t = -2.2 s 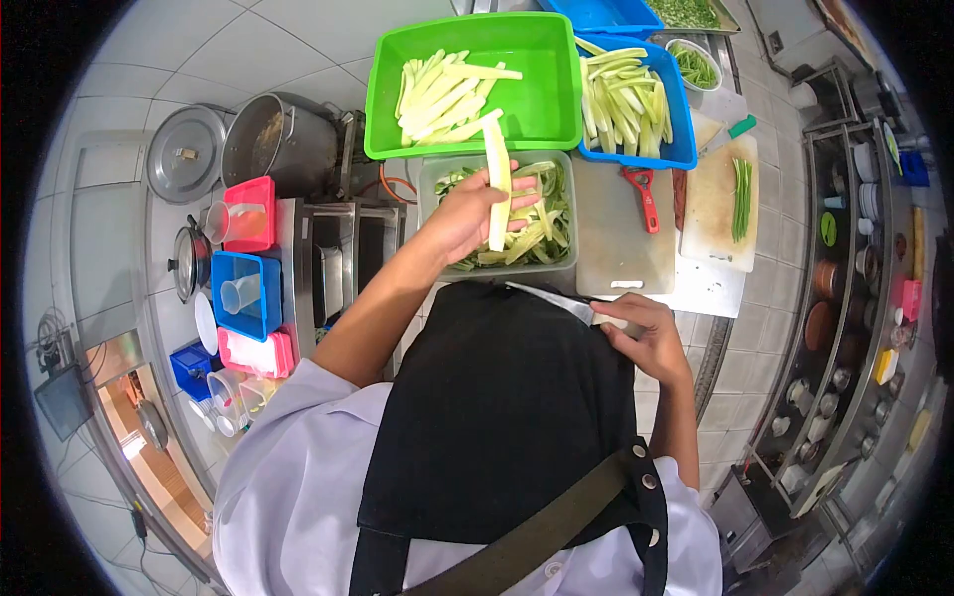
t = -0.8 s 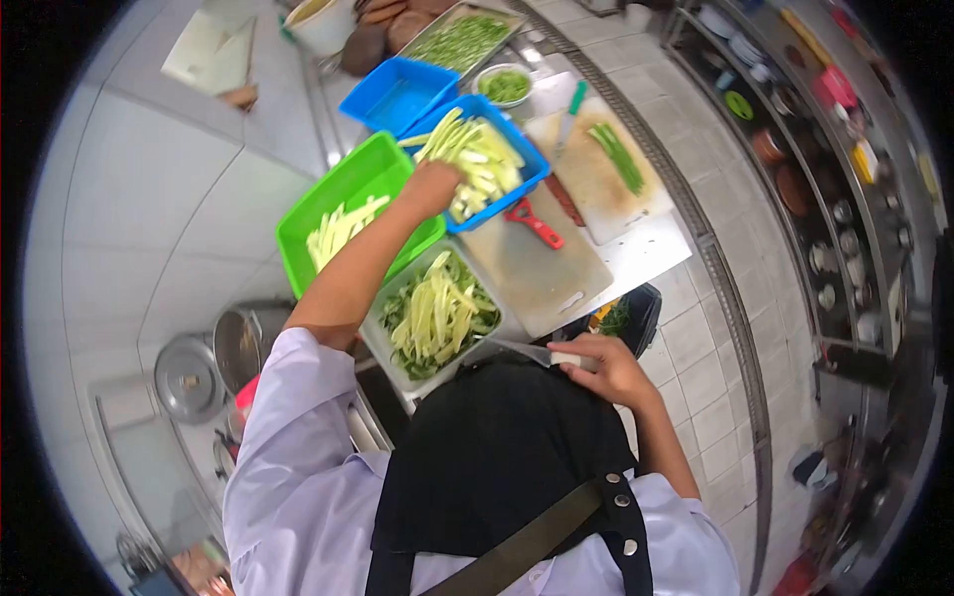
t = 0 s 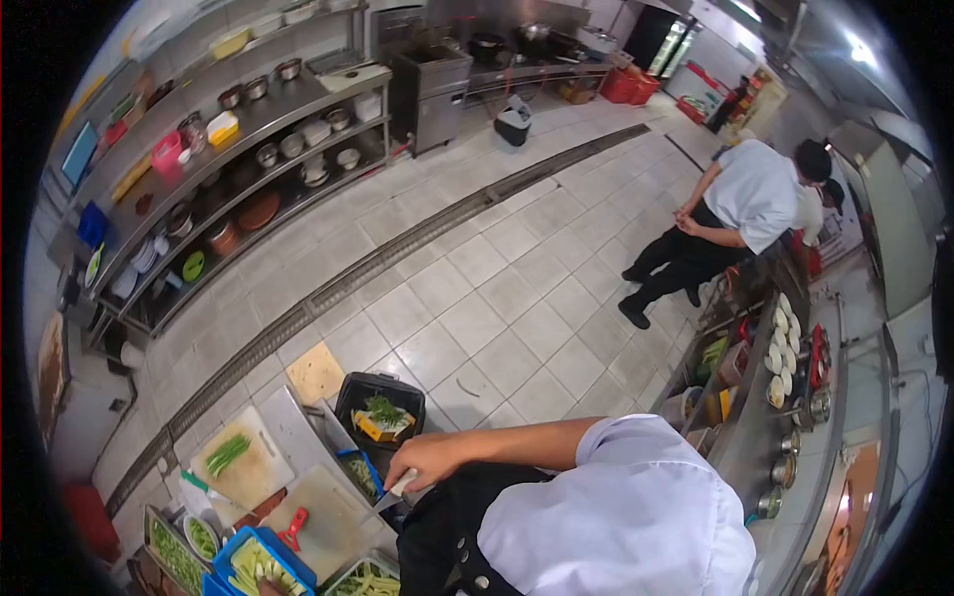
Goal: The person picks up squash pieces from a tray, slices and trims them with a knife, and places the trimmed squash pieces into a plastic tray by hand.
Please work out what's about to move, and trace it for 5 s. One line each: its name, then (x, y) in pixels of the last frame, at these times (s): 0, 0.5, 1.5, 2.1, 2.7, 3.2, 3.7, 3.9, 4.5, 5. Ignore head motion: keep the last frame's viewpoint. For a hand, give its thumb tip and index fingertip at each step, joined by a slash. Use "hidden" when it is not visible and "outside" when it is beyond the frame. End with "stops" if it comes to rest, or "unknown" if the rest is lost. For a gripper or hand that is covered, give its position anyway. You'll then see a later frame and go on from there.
white-handled knife: (396, 490) (412, 506) (379, 570) outside outside outside outside outside outside outside
pale squash strip: hidden hidden (393, 592) outside outside outside outside outside outside outside
left hand: (267, 571)/(272, 569) (298, 538)/(310, 520) outside/(355, 572) outside outside outside outside outside outside outside
right hand: (412, 492)/(390, 486) (430, 507)/(407, 497) (392, 561)/(367, 568) (387, 592)/outside (395, 592)/outside outside outside outside outside outside

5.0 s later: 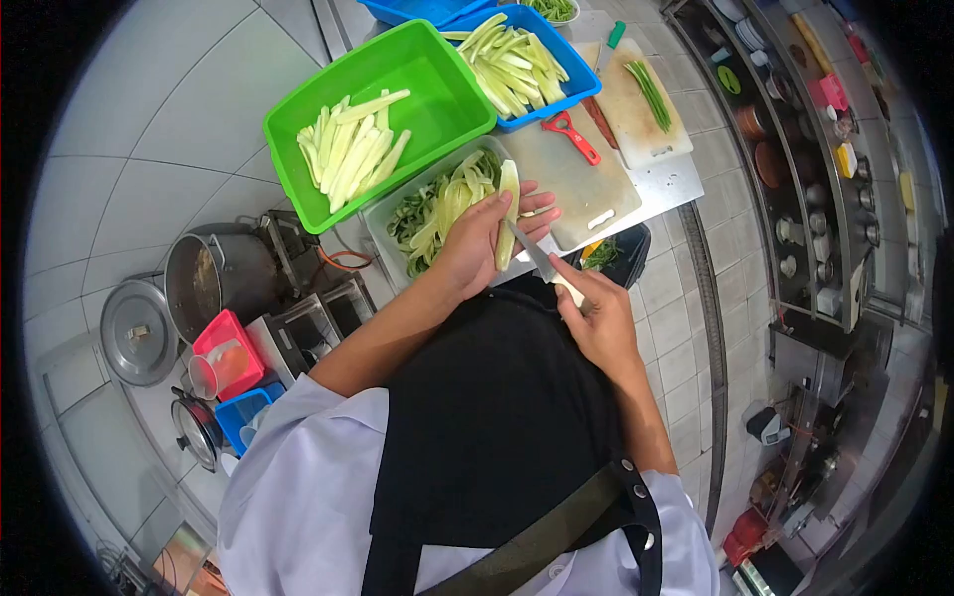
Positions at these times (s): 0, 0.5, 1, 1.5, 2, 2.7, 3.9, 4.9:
white-handled knife: (550, 273) (568, 267) (559, 288) (560, 295) (554, 303) (561, 292) (585, 317) (607, 337)
pale squash strip: (507, 216) (515, 224) (512, 226) (511, 233) (507, 225) (454, 179) hidden hidden
left hand: (504, 190)/(533, 184) (518, 197)/(548, 201) (518, 198)/(545, 206) (518, 207)/(544, 215) (512, 196)/(540, 204) (457, 194)/(455, 189) (431, 67)/(429, 56) (529, 62)/(534, 47)
right hand: (561, 293)/(556, 257) (582, 283)/(574, 249) (575, 303)/(561, 270) (579, 307)/(562, 276) (572, 319)/(554, 290) (576, 309)/(563, 278) (584, 338)/(587, 306) (598, 352)/(610, 324)

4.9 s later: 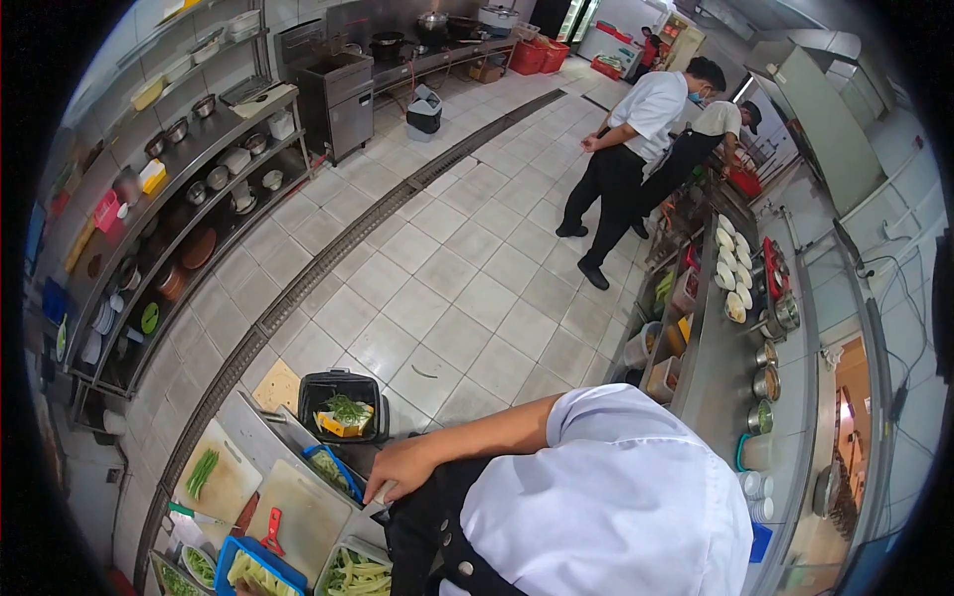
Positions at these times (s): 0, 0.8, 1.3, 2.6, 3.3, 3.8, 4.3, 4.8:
white-handled knife: (377, 501) (352, 518) (331, 590) (360, 595) (366, 589) (375, 583) (381, 581) (386, 574)
left hand: (249, 576)/(236, 573) outside outside outside outside stops
right hand: (391, 505)/(367, 502) (363, 512)/(343, 510) (332, 577)/(321, 593) (359, 585)/outside (365, 576)/(355, 592) (374, 572)/(364, 588) (382, 571)/(371, 585) (385, 562)/(378, 580)

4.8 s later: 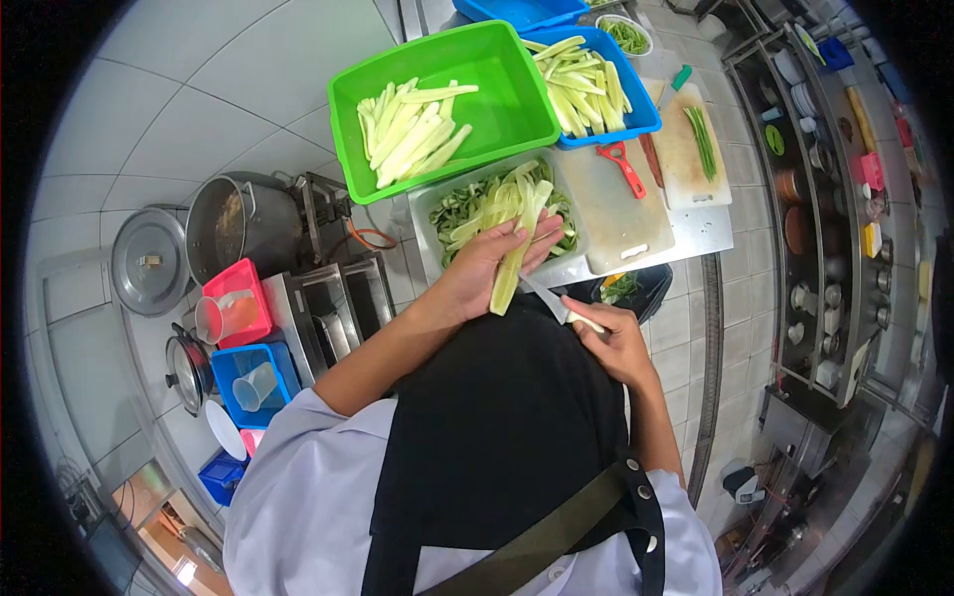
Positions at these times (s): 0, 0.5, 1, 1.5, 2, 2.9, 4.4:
white-handled knife: (563, 311) (573, 298) (569, 290) (556, 297) (568, 305) (605, 306) (658, 224)
long pale squash strip: (519, 246) (537, 237) (552, 205) (542, 191) (512, 182) (381, 119) hidden
left hand: (523, 229)/(546, 214) (520, 223)/(550, 224) (529, 215)/(551, 207) (523, 210)/(544, 193) (503, 207)/(510, 188) (387, 111)/(376, 106) (513, 92)/(530, 102)
right hand: (578, 326)/(565, 296) (584, 315)/(576, 286) (581, 306)/(574, 274) (570, 315)/(559, 284) (581, 323)/(573, 294) (615, 322)/(608, 295) (666, 241)/(655, 224)

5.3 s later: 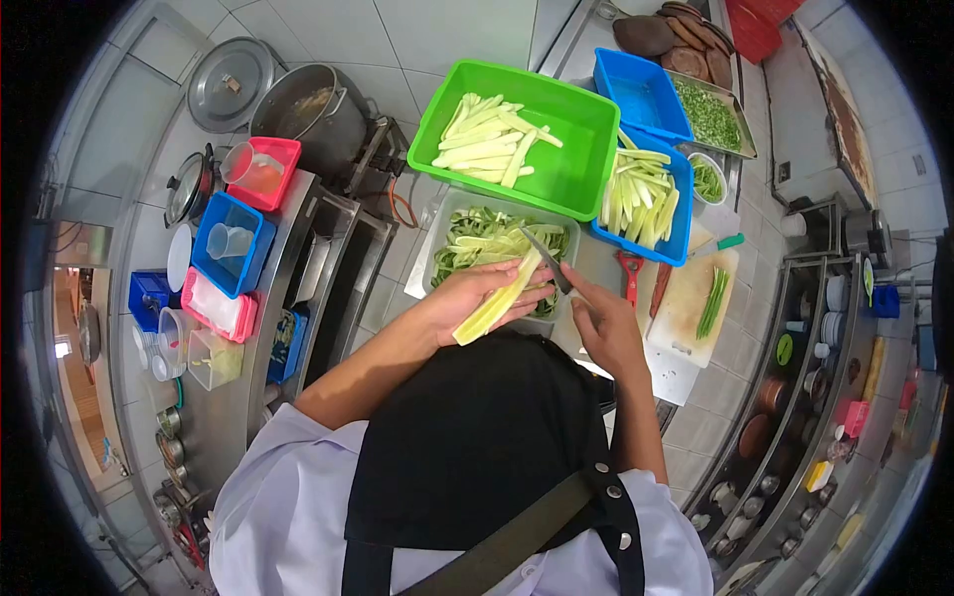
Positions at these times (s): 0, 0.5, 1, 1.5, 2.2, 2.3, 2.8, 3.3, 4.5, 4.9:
white-handled knife: (566, 285) (570, 292) (561, 297) (572, 293) (568, 304) (566, 302) (558, 315) (556, 321) (578, 313) (586, 304)
pale squash strip: (499, 299) (514, 294) (514, 282) (530, 288) (532, 275) (532, 273) (520, 253) (516, 247) (496, 230) (484, 235)
left hand: (516, 269)/(540, 264) (530, 268)/(546, 262) (525, 249)/(541, 243) (539, 282)/(550, 260) (543, 266)/(555, 247) (541, 264)/(553, 244) (530, 242)/(540, 221) (526, 234)/(533, 214) (500, 222)/(506, 216) (494, 227)/(491, 205)
right hand: (577, 304)/(567, 265) (578, 309)/(568, 273) (569, 311)/(560, 277) (581, 307)/(573, 274) (576, 318)/(567, 284) (574, 315)/(565, 281) (571, 329)/(557, 297) (568, 332)/(551, 301) (589, 328)/(577, 301) (592, 319)/(585, 288)

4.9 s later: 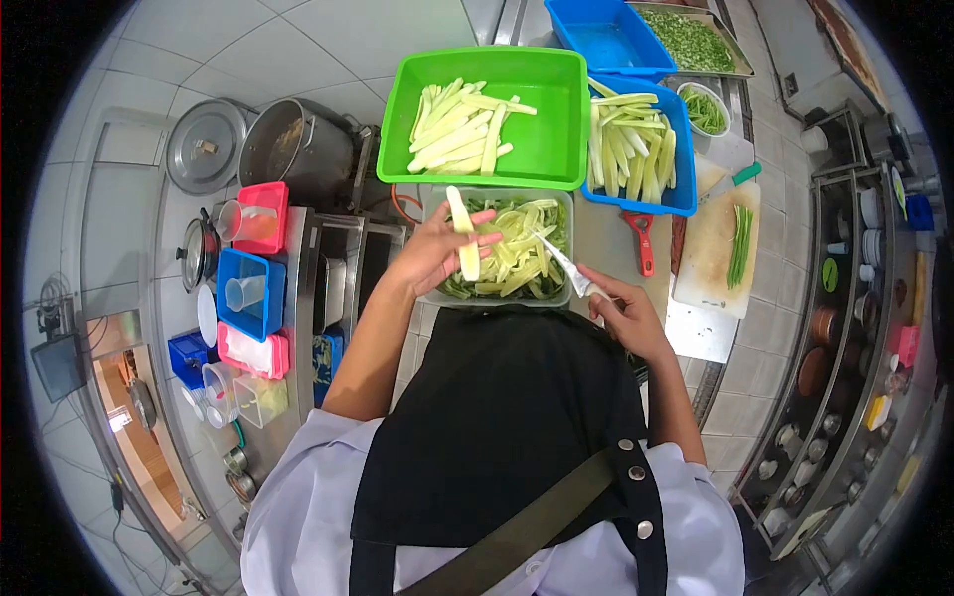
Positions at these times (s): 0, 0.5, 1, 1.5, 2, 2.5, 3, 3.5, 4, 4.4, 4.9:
white-handled knife: (583, 285) (586, 288) (602, 305) (638, 367) (640, 382) (629, 318) (565, 269) (575, 266) (578, 275) (583, 271) (575, 275)
pale squash strip: (464, 234) (488, 221) (532, 109) hidden hidden hidden hidden hidden hidden hidden hidden
tapered pale squash strip: hidden hidden hidden hidden (673, 140) (553, 167) (478, 252) (514, 275) (526, 289) (518, 293) (516, 299)
left hand: (468, 225)/(465, 200) (498, 230)/(504, 212) (546, 115)/(545, 94) (669, 160)/(662, 139) (683, 156)/(671, 139) (526, 181)/(536, 179) (477, 237)/(504, 244) (509, 244)/(540, 238) (529, 260)/(554, 244) (530, 259)/(552, 242) (528, 251)/(551, 247)
right hand: (592, 301)/(579, 267) (597, 304)/(583, 271) (608, 321)/(602, 288) (635, 387)/(646, 356) (635, 399)/(649, 370) (629, 336)/(634, 298) (574, 290)/(566, 253) (590, 285)/(575, 247) (591, 292)/(578, 257) (594, 290)/(581, 254) (588, 295)/(575, 259)

